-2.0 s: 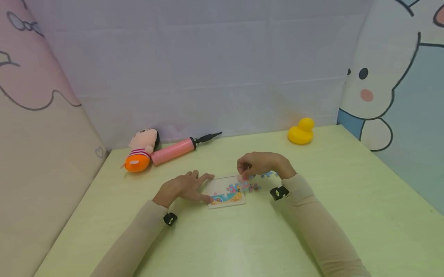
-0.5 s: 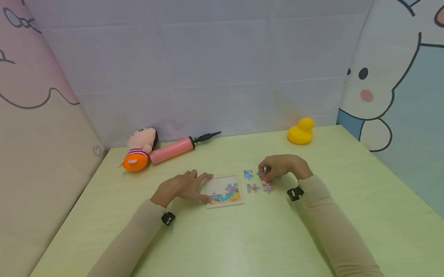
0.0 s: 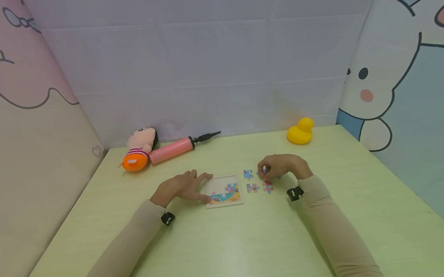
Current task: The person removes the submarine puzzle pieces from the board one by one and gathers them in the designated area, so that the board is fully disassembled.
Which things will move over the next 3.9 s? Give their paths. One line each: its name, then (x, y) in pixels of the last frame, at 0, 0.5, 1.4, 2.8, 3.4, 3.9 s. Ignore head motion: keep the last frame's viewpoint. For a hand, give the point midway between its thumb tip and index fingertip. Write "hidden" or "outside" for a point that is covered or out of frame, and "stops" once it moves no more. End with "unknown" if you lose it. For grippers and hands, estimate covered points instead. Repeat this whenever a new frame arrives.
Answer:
right hand: (264, 180) (256, 177) (237, 183) (231, 189) (232, 184) (237, 182)

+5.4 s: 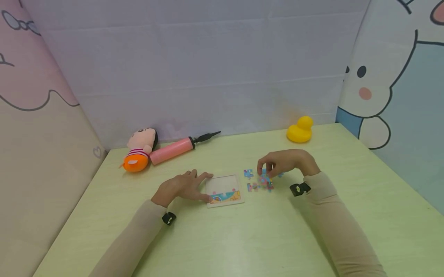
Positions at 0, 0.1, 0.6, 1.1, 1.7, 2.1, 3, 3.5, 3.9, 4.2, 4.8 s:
blue and pink jigsaw piece: (265, 178) (267, 178) (279, 180) (283, 183) stops
right hand: (264, 177) (266, 176) (278, 178) (283, 180) (282, 179) (283, 178) (257, 175) (242, 180) (233, 188) (227, 194) (219, 196)

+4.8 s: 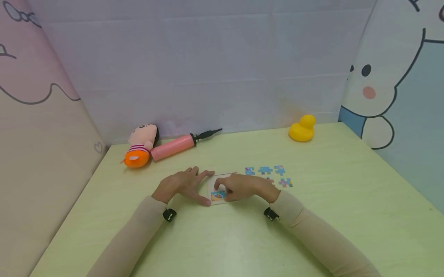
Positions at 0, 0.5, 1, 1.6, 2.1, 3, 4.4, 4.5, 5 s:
orange and blue corner jigsaw piece: (216, 196) (216, 196) (217, 196) (216, 196) (230, 192) (251, 195) (257, 200) stops
right hand: (220, 194) (218, 196) (218, 193) (212, 188) (230, 184) (251, 188) (251, 191) (249, 190) (234, 193)

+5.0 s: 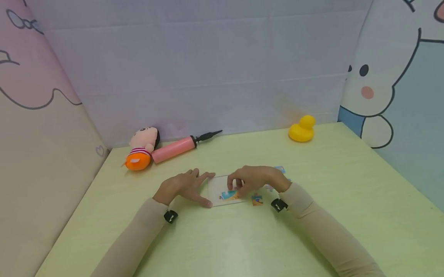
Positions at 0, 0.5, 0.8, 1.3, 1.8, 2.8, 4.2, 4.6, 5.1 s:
blue jigsaw piece with orange edge: (227, 195) (227, 195) (227, 195) (226, 195) (226, 195) (227, 194) (236, 191) (241, 192) (261, 194)
right hand: (234, 193) (227, 197) (226, 198) (225, 198) (225, 196) (229, 192) (236, 188) (245, 188) (262, 192)

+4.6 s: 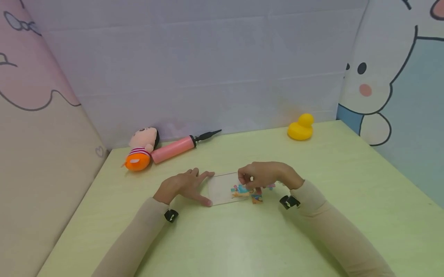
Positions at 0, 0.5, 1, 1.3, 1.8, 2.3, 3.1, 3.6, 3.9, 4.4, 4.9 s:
blue jigsaw piece with orange edge: (241, 191) (261, 192) (271, 196) stops
right hand: (245, 187) (262, 190) (272, 193) (275, 195) (272, 194) (252, 190) (238, 193) (237, 194) (237, 190) (235, 186) (241, 184)

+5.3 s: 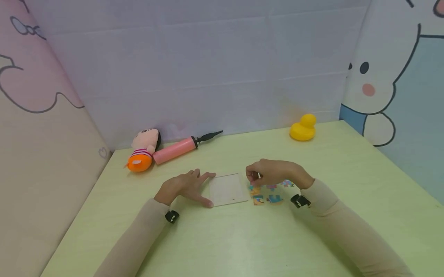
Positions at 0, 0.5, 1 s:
yellow-orange corner jigsaw piece: (255, 189) (273, 190) (289, 193)
right hand: (253, 184) (270, 184) (285, 186)

